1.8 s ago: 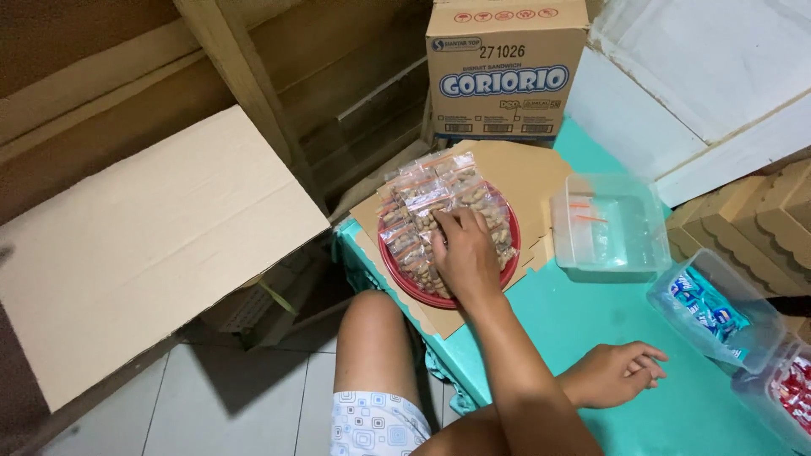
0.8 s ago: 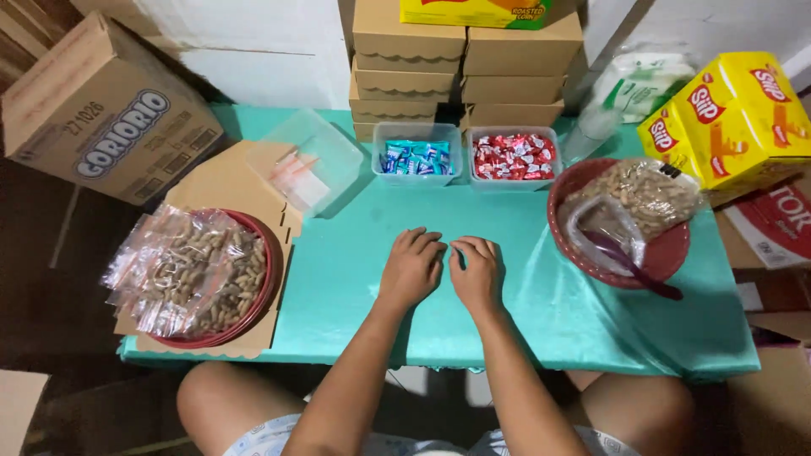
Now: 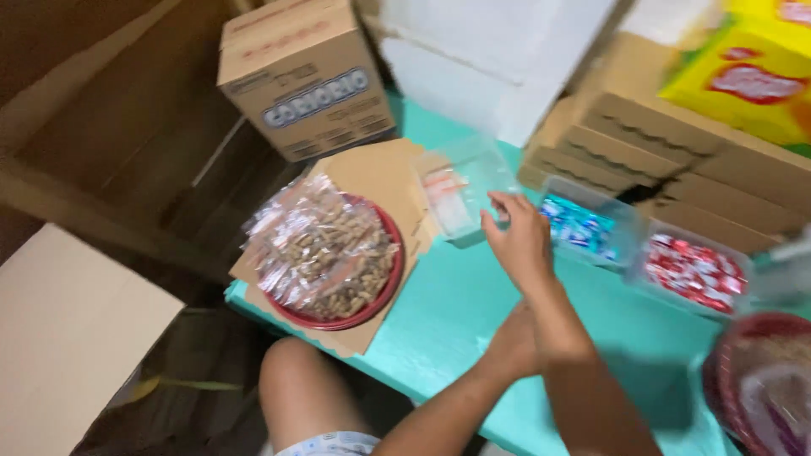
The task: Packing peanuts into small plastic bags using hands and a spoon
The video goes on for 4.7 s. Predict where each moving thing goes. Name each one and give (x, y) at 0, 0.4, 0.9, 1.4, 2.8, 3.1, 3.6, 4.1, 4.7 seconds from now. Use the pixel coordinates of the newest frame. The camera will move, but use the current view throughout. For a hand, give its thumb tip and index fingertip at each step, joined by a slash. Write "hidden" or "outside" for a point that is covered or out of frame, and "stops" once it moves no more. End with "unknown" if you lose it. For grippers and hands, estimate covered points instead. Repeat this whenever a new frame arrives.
small clear zip bag: hidden (454, 196) (450, 189) (554, 244) (568, 324) (576, 329) (574, 325) (563, 336) (562, 342)
left hand: (566, 331)/(557, 334) (563, 329)/(558, 320) (546, 347)/(550, 324) (559, 336)/(566, 328) (562, 320)/(563, 322) (580, 333)/(585, 330) (573, 330)/(578, 301) (556, 309)/(561, 305) (561, 319)/(567, 318)
right hand: (484, 215)/(488, 197) (452, 187)/(472, 168) (456, 169)/(458, 164) (576, 224)/(574, 205) (577, 324)/(588, 321) (573, 330)/(581, 318) (590, 326)/(581, 316) (587, 323)/(578, 321) (585, 326)/(576, 336)

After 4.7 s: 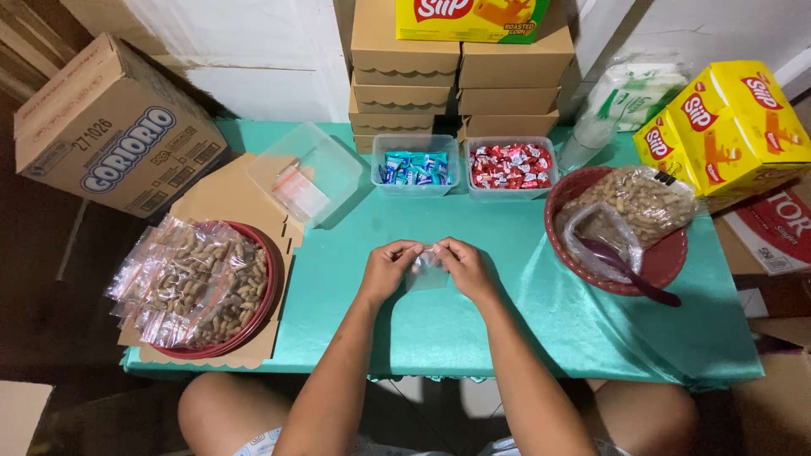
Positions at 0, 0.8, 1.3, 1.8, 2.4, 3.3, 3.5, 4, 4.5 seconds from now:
small clear zip bag: (426, 267) (431, 255) (424, 241) (426, 236) (431, 240) (425, 250) (427, 254) (428, 255) (436, 260)
left hand: (418, 249)/(424, 246) (432, 266)/(427, 266) (432, 262)/(427, 257) (424, 256)/(422, 253) (421, 258)/(415, 262) (405, 244)/(406, 243) (406, 246)/(404, 246) (443, 274)/(433, 239) (437, 272)/(435, 247)
right hand: (437, 246)/(434, 257) (438, 254)/(436, 259) (438, 253)/(434, 249) (431, 259)/(432, 252) (447, 249)/(440, 248) (439, 263)/(439, 254) (440, 260)/(440, 258) (431, 258)/(437, 254) (433, 261)/(434, 262)

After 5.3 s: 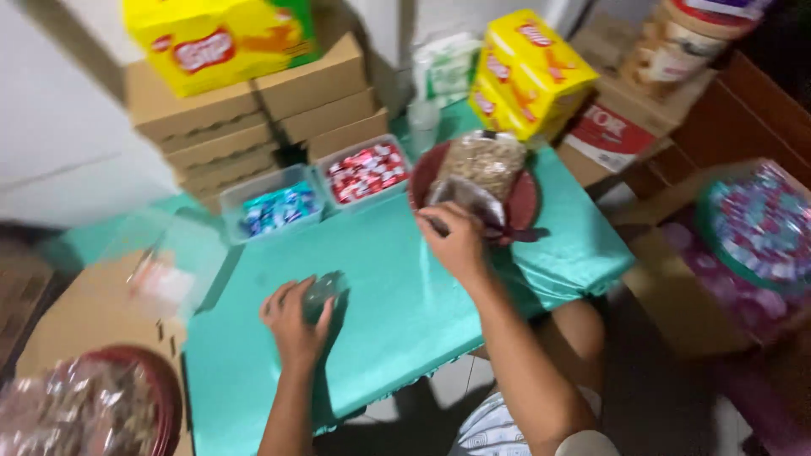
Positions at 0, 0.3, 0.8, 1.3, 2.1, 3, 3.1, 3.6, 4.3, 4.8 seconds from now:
purple plastic spoon: (497, 232) (488, 220) (501, 212) (495, 214) (493, 211) (404, 231) (377, 243) (321, 281) (447, 202) (486, 216)
left hand: (330, 301)/(313, 280) (330, 297)/(314, 278) (331, 297)/(315, 278) (331, 297)/(315, 278) (332, 297)/(313, 279) (337, 301)/(305, 284) (335, 300)/(303, 284) (326, 297)/(292, 284) stops
right hand: (417, 220)/(417, 212) (498, 231)/(502, 210) (501, 218)/(505, 205) (498, 221)/(498, 209) (504, 216)/(500, 214) (429, 240)/(422, 230) (404, 253)/(395, 242) (341, 285)/(332, 277) (465, 214)/(466, 202) (495, 225)/(497, 215)

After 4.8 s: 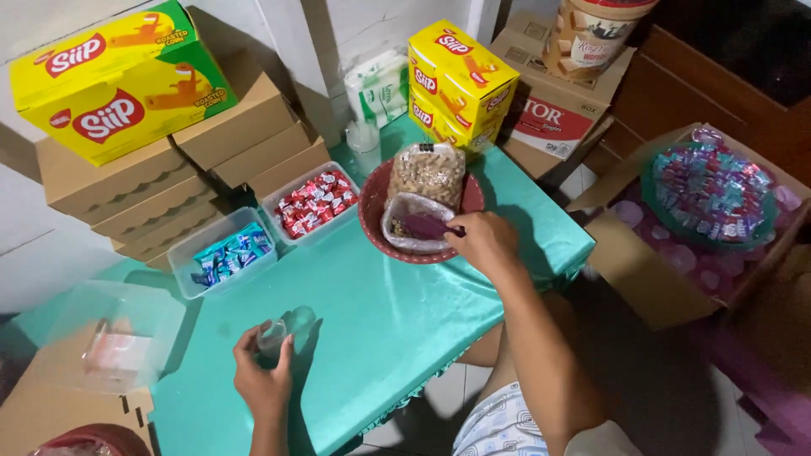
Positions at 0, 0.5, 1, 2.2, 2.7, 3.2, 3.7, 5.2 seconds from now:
purple plastic spoon: (437, 228) (436, 225) (438, 221) (397, 232) (272, 321) (294, 299) (425, 205) (433, 226)
left hand: (289, 339)/(257, 329) (290, 338)/(257, 329) (290, 338)/(258, 329) (294, 338)/(261, 331) (295, 338)/(254, 331) (292, 340)/(253, 332) (297, 340)/(260, 331) (274, 340)/(240, 327)
right hand: (447, 236)/(449, 225) (442, 231)/(447, 228) (447, 229)/(451, 225) (421, 237)/(418, 228) (293, 321)/(290, 315) (314, 303)/(309, 297) (442, 219)/(445, 207) (441, 228)/(446, 230)

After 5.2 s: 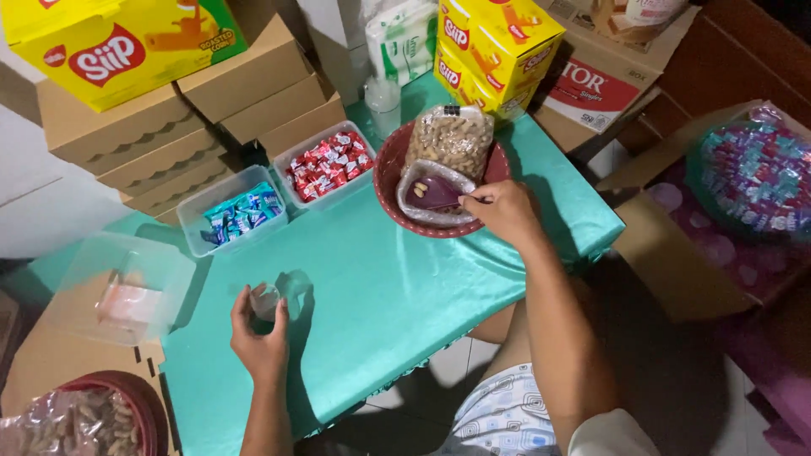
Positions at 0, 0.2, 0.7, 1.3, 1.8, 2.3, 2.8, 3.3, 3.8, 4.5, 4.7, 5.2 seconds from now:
purple plastic spoon: (451, 196) (452, 196) (452, 201) (446, 202) (452, 200) (446, 191) (331, 239) (264, 290) (310, 230) (458, 197) (453, 198) (445, 202)
right hand: (460, 200)/(465, 202) (466, 199)/(470, 200) (461, 208)/(465, 204) (454, 208)/(460, 201) (466, 206)/(468, 201) (466, 198)/(466, 195) (355, 241)/(353, 230) (283, 289)/(281, 287) (333, 236)/(326, 229) (479, 205)/(475, 194) (469, 204)/(468, 195) (458, 209)/(458, 205)

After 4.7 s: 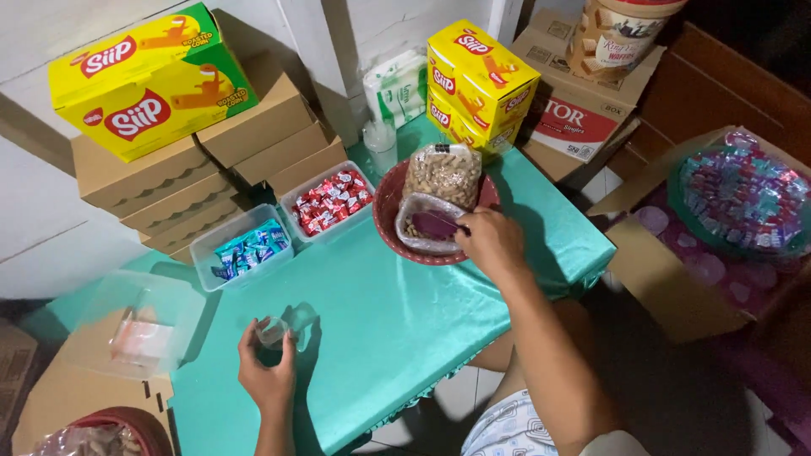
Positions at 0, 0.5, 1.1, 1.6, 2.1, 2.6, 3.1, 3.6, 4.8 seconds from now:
purple plastic spoon: (445, 227) (437, 231) (448, 219) (425, 221) (311, 281) (281, 307) (393, 224) (445, 230) (435, 233)
right hand: (460, 232)/(459, 224) (449, 237)/(450, 233) (464, 225)/(463, 222) (443, 227)/(442, 227) (332, 287)/(327, 278) (303, 309)/(292, 300) (412, 234)/(412, 225) (461, 237)/(457, 226) (449, 235)/(447, 239)

